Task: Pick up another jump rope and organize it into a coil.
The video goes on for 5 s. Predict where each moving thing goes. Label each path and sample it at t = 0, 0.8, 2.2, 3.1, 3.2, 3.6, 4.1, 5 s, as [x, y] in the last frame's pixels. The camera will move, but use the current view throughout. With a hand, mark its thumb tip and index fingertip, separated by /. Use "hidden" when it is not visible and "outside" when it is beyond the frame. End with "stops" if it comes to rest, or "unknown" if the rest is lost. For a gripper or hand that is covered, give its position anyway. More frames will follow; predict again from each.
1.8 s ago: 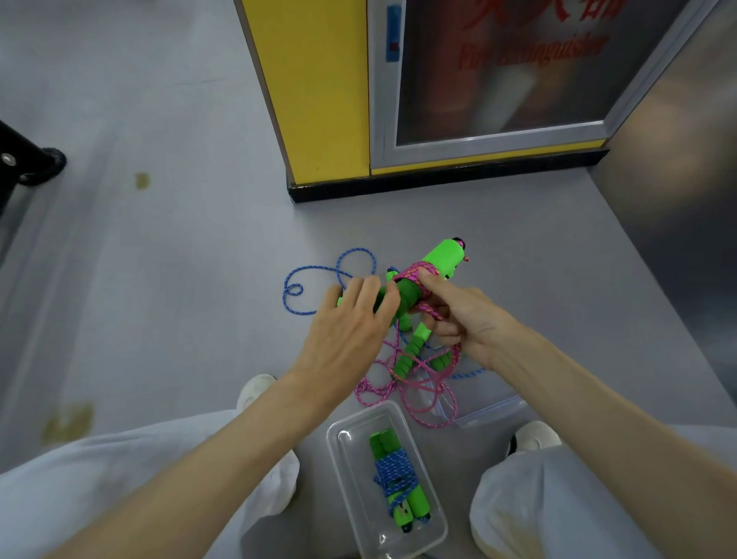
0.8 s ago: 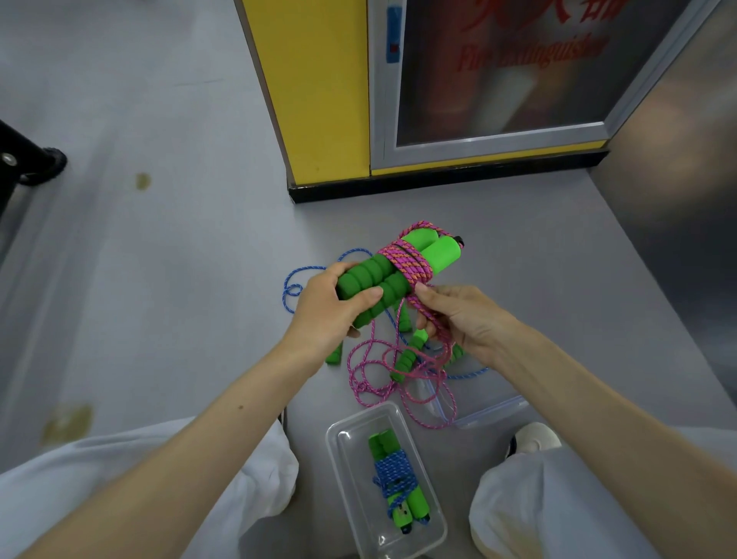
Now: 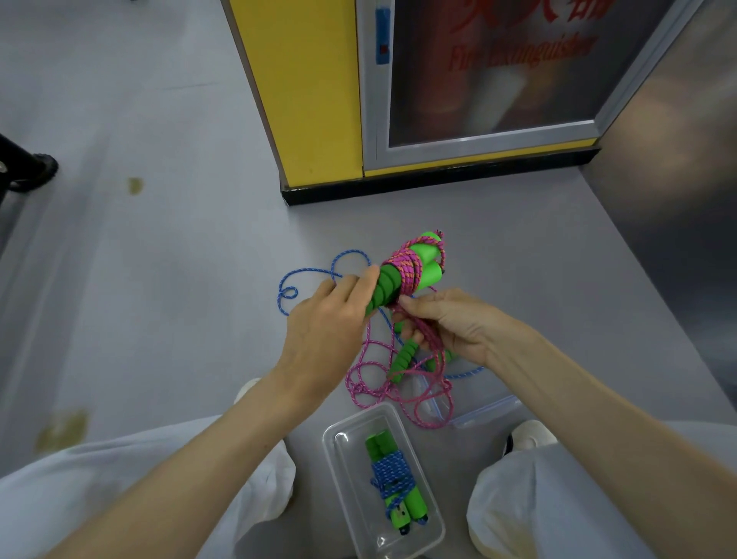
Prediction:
pink jump rope with green handles: [403, 271] [411, 277] [388, 274] [408, 278] [402, 280] [397, 272] [386, 270] [404, 273]
left hand: [361, 313]/[366, 272] [403, 299]/[381, 260] [370, 298]/[355, 269] [389, 291]/[383, 293] [393, 309]/[394, 311] [386, 309]/[375, 285] [372, 301]/[354, 266] [384, 295]/[389, 307]
right hand: [394, 299]/[393, 320] [406, 274]/[410, 302] [389, 315]/[384, 334] [404, 272]/[398, 305] [398, 273]/[392, 311] [422, 262]/[389, 312] [400, 275]/[388, 312] [392, 277]/[381, 302]

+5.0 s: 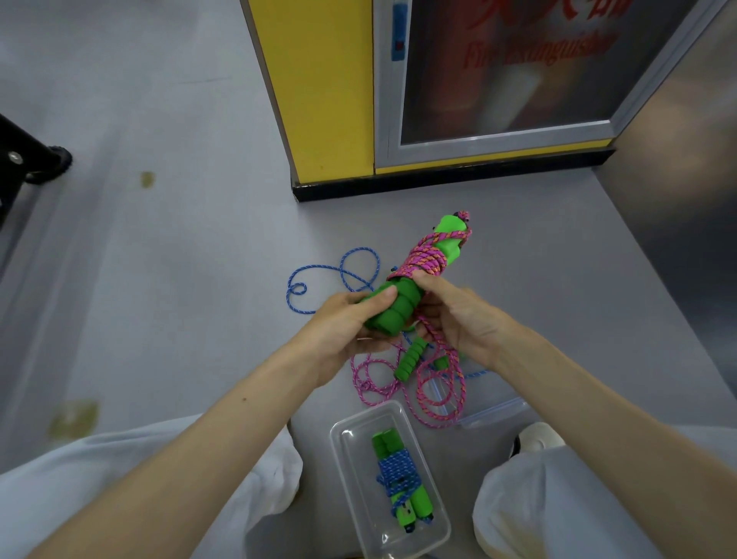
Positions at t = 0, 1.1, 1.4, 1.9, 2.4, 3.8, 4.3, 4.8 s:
pink jump rope with green handles: [418, 271] [408, 264] [412, 264] [414, 268] [429, 275] [356, 251] [353, 252] [347, 245]
left hand: [398, 293]/[402, 305] [387, 288]/[371, 255] [388, 287]/[372, 248] [372, 297]/[383, 273] [432, 333]/[413, 286] [357, 276]/[340, 246] [353, 276]/[338, 248] [347, 269]/[330, 237]
right hand: [407, 275]/[395, 300] [408, 336]/[394, 307] [397, 308]/[392, 320] [404, 276]/[392, 322] [414, 272]/[426, 305] [425, 317]/[418, 309] [461, 297]/[465, 284] [440, 324]/[432, 306]

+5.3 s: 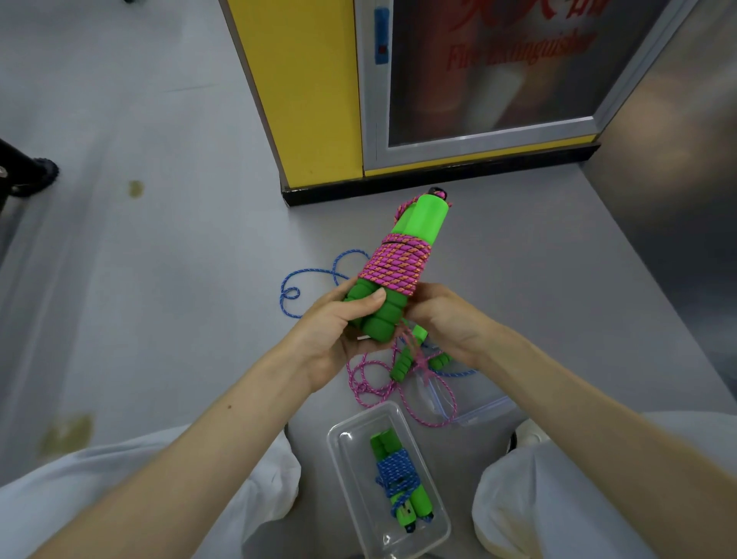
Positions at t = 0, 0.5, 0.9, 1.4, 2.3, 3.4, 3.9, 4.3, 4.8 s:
pink jump rope with green handles: [396, 265] [400, 273] [399, 275] [399, 278] [416, 297] [382, 303] [371, 297] stops
left hand: [389, 299]/[396, 285] [392, 303]/[389, 277] [393, 305]/[386, 274] [392, 304]/[378, 261] [364, 303]/[406, 281] [397, 331]/[386, 293] [387, 321]/[369, 286] [390, 322]/[374, 293] [390, 324]/[375, 295]
right hand: [391, 321]/[371, 299] [403, 318]/[407, 323] [402, 320]/[408, 324] [397, 325]/[396, 335] [413, 265]/[399, 313] [402, 312]/[404, 318] [403, 310]/[400, 301] [402, 294]/[400, 294] [397, 290]/[395, 289]

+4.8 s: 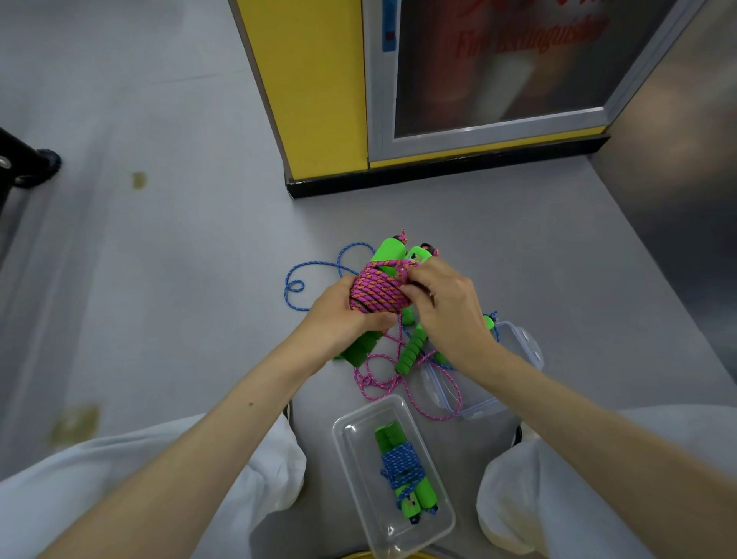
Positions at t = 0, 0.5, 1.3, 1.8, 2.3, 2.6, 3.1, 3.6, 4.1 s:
pink jump rope with green handles: [381, 292] [381, 295] [379, 303] [384, 305] [387, 307] [377, 297] [373, 294] [384, 297] [380, 293]
left hand: [399, 317]/[383, 288] [400, 323]/[383, 293] [394, 329]/[379, 308] [398, 331]/[376, 298] [392, 325]/[373, 293] [387, 314]/[366, 281] [382, 311]/[360, 282] [391, 315]/[370, 284] [390, 309]/[367, 291]
right hand: [406, 283]/[403, 282] [400, 288]/[396, 289] [392, 302]/[384, 288] [390, 310]/[398, 283] [389, 316]/[392, 297] [381, 300]/[388, 280] [384, 293]/[376, 284] [393, 291]/[396, 273] [403, 284]/[397, 276]

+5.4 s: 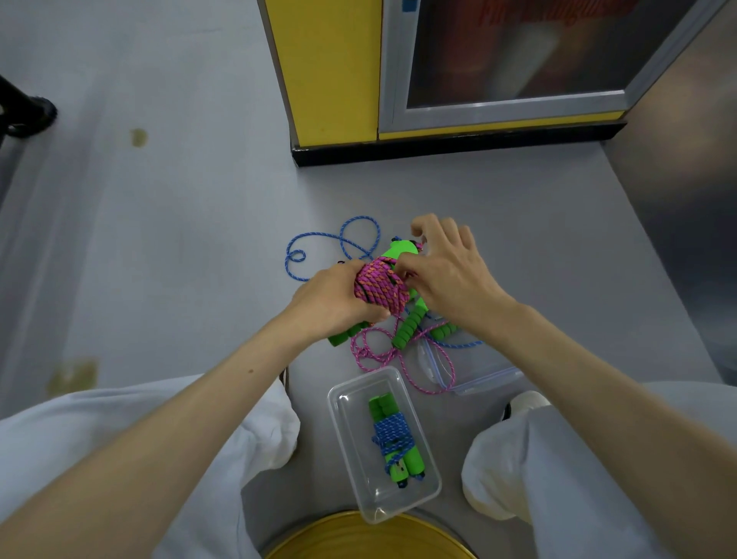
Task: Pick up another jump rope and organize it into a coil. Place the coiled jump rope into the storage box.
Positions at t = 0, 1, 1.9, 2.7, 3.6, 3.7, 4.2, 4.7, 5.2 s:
pink jump rope with green handles: [381, 286] [387, 298] [384, 298] [394, 297] [373, 400] [366, 410] [369, 453] [370, 461] [374, 459]
left hand: [393, 311]/[379, 277] [398, 326]/[383, 288] [394, 326]/[379, 296] [410, 320]/[393, 294] [373, 423]/[371, 396] [352, 427]/[356, 403] [372, 429]/[380, 412] [369, 447]/[368, 426] [377, 444]/[384, 402]
right hand: [413, 285]/[408, 276] [404, 285]/[405, 278] [409, 289]/[415, 282] [437, 246]/[429, 263] [396, 389]/[426, 357] [403, 406]/[413, 380] [403, 443]/[389, 432] [405, 449]/[397, 430] [398, 453]/[388, 424]

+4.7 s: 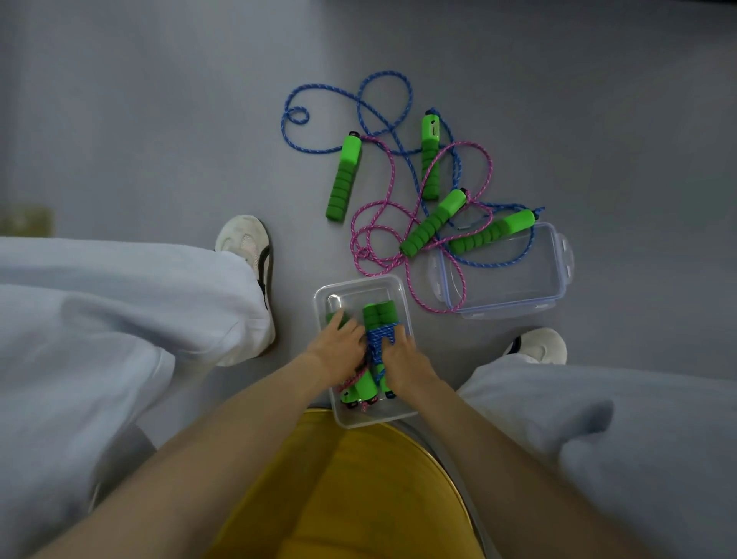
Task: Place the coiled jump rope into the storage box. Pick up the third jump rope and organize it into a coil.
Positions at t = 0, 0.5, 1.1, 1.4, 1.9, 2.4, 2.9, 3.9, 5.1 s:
pink jump rope with green handles: [401, 217] [401, 217] [401, 217] [401, 217] [401, 217] [401, 217] [491, 173] hidden hidden
left hand: [353, 355]/[357, 333] [363, 353]/[378, 312] [369, 372]/[363, 304] [374, 380]/[365, 304] [371, 312]/[387, 281] [425, 239]/[413, 225] [419, 258]/[415, 244] [379, 79]/[374, 81] [428, 89]/[415, 109]
right hand: [393, 365]/[387, 344] [385, 367]/[379, 336] [382, 370]/[379, 339] [381, 366]/[381, 342] [414, 309]/[408, 304] [451, 272]/[450, 264] [457, 252]/[482, 210] [490, 164]/[467, 160] [421, 115]/[381, 183]

